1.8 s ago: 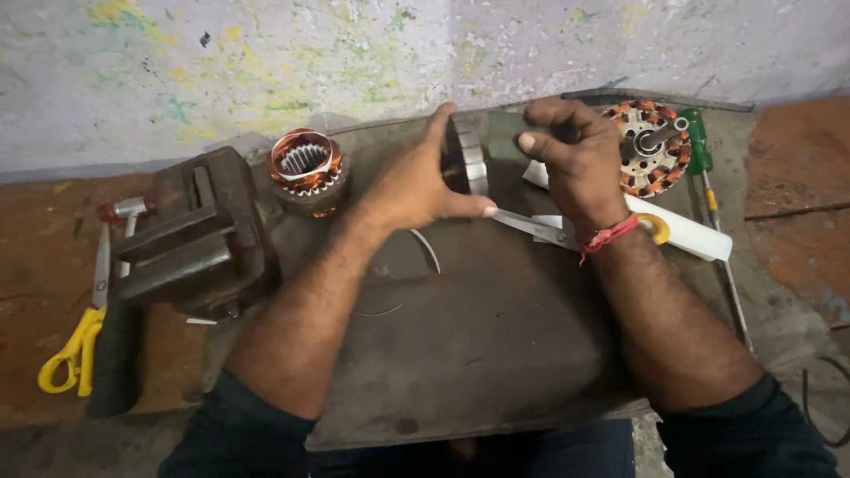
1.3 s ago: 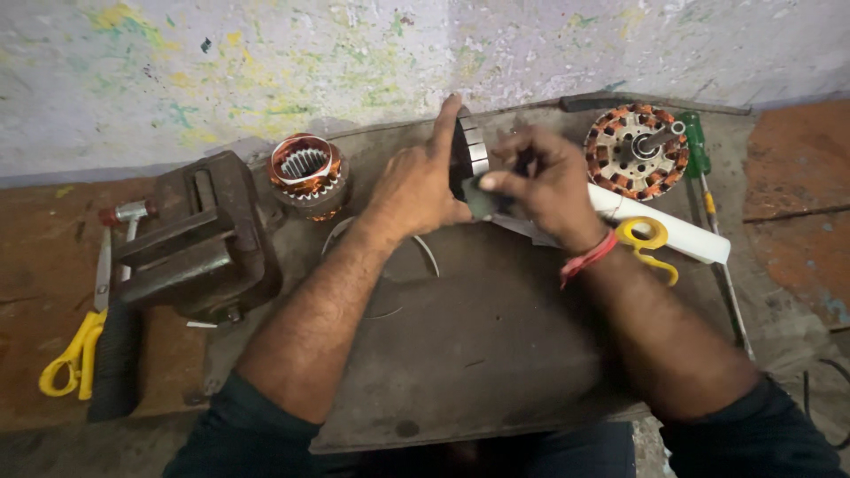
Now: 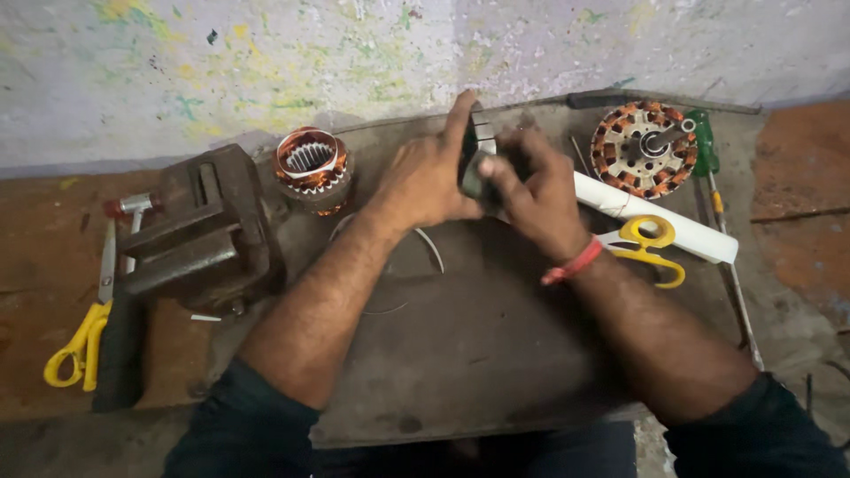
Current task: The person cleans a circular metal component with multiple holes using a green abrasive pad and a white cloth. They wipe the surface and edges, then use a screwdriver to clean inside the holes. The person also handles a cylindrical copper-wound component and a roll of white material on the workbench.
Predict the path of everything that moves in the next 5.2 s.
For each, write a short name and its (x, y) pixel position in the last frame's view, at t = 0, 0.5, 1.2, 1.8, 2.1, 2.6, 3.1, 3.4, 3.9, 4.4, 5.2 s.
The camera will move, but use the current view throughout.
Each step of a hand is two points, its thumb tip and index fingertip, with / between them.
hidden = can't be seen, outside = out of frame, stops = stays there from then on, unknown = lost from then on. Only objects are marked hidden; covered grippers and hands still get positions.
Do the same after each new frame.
dark perforated metal disc: (478, 143) (477, 150) (468, 145) (478, 136) (474, 170) (490, 167) (459, 153) (444, 147) (446, 146) (447, 147) (438, 140)
green abrasive pad: (481, 179) (476, 188) (484, 197) (475, 163) (480, 163) (514, 143) (501, 203) (494, 234) stops
roll of white material: (640, 216) (640, 216) (640, 216) (640, 216) (640, 216) (640, 216) (640, 216) (642, 213) (637, 206) (636, 208) (608, 210)
left hand: (479, 210)/(466, 87) (484, 209)/(466, 86) (474, 215)/(447, 94) (480, 213)/(461, 86) (484, 224)/(470, 92) (493, 235)/(492, 112) (474, 210)/(451, 97) (441, 179)/(422, 92) (445, 178)/(417, 83) (423, 171)/(426, 108) (430, 138)/(415, 95)
right hand: (486, 160)/(499, 145) (480, 177)/(485, 145) (473, 188)/(489, 150) (481, 146)/(510, 154) (484, 134)/(497, 134) (525, 113)/(529, 137) (511, 165)/(527, 145) (533, 175)/(539, 142) (533, 176)/(532, 153) (528, 192)/(529, 157) (755, 248)/(778, 254)

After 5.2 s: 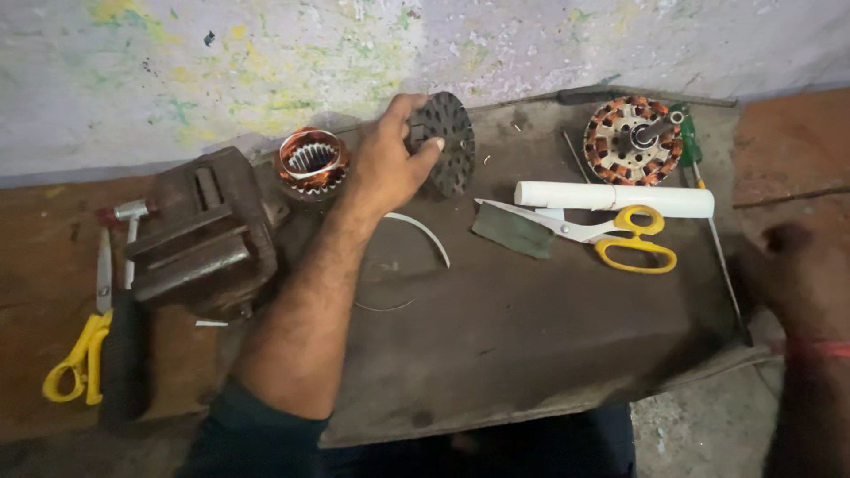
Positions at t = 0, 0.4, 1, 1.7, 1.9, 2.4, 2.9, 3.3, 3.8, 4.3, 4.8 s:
green-handled screwdriver: (708, 215) (713, 224) (693, 182) (648, 89) (632, 124) (594, 166) (611, 156) (601, 129) (620, 142) (560, 151) (655, 115)
left hand: (437, 143)/(422, 101) (427, 148)/(422, 100) (422, 143)/(421, 95) (417, 135)/(427, 133) (412, 144)/(425, 141) (441, 161)/(429, 116) (443, 148)/(423, 112) (440, 146)/(418, 102) (444, 151)/(421, 106) (448, 158)/(437, 107) (445, 147)/(424, 105)
right hand: (741, 242)/(762, 247) (733, 245)/(749, 247) (831, 264)/(805, 260) (518, 125)/(524, 122) (514, 128)/(518, 121) (491, 149)/(493, 145) (495, 141)/(492, 129) (496, 139)/(490, 133) (505, 126)/(506, 121) (478, 130)/(483, 120) (547, 126)/(541, 134)

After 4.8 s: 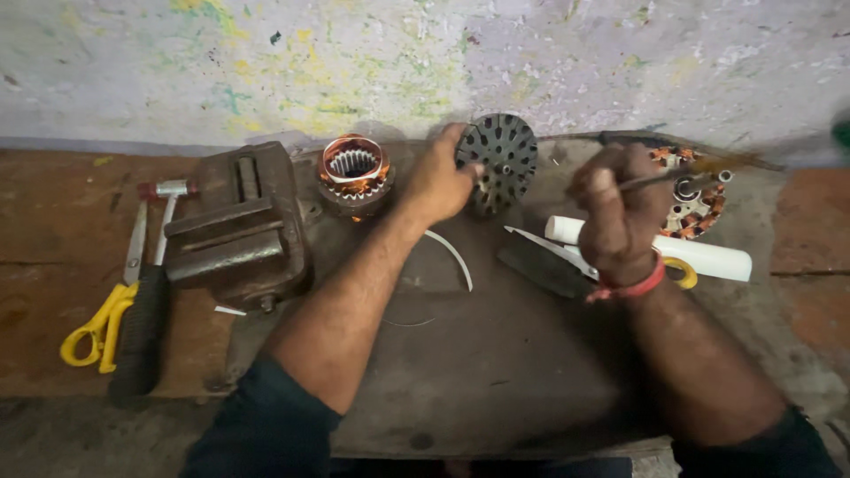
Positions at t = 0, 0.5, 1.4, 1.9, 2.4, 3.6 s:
dark perforated metal disc: (495, 163) (475, 180) (477, 183) (475, 181) (478, 181) (483, 178)
green-handled screwdriver: (711, 165) (524, 147) (530, 189) (530, 189) (530, 189) hidden
yellow-handled scissors: (586, 266) (586, 266) (586, 266) (586, 266) (675, 299) (657, 184)
left hand: (482, 165)/(467, 122) (458, 175)/(461, 136) (455, 179)/(449, 137) (459, 175)/(451, 137) (465, 169)/(457, 107) (491, 151)/(472, 104)
right hand: (593, 160)/(585, 166) (544, 174)/(543, 153) (595, 195)/(606, 196) (634, 207)/(634, 209) (635, 292)/(650, 274) (539, 165)/(535, 152)

